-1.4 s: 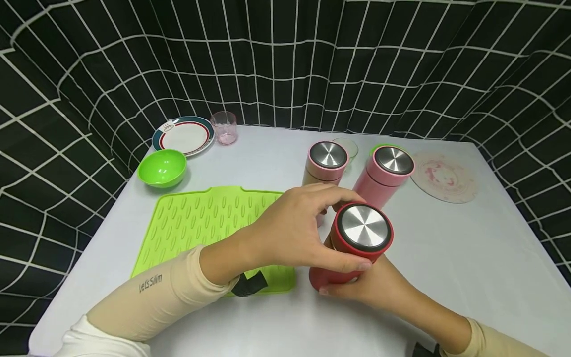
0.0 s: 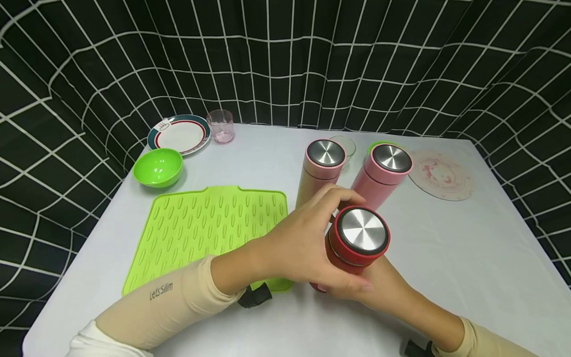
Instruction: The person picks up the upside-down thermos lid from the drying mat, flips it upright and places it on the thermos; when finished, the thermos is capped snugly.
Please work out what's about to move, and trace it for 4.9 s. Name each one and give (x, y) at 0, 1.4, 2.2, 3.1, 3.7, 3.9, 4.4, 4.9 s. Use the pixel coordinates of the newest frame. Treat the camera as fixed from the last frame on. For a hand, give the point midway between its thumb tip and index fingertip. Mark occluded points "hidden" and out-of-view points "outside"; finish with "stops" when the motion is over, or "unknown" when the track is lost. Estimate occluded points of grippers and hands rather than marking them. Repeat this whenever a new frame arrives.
red thermos body: (335, 260) (330, 256) (328, 255) (331, 257) (327, 250) (332, 254) (329, 248) (330, 246)

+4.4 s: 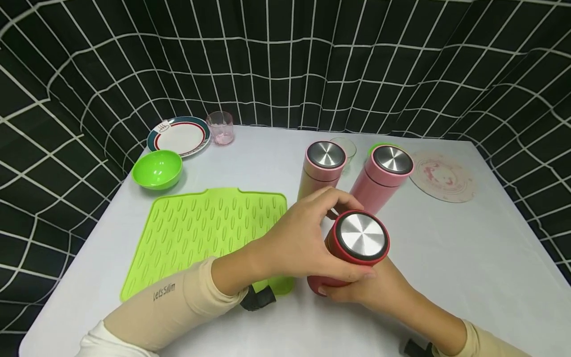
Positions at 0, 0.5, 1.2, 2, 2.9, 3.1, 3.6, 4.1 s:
red thermos lid with steel top: (360, 239) (361, 238) (362, 238) (362, 239) (361, 241) (363, 240) (364, 238) (470, 210)
red thermos body: (330, 250) (331, 248) (330, 247) (327, 274) (331, 254) (331, 252) (331, 273) (423, 237)
left hand: (373, 245) (373, 247) (373, 243) (371, 244) (372, 245) (374, 247) (374, 244) (321, 223)
right hand: (327, 273) (328, 275) (330, 275) (331, 273) (334, 278) (333, 281) (333, 275) (412, 247)

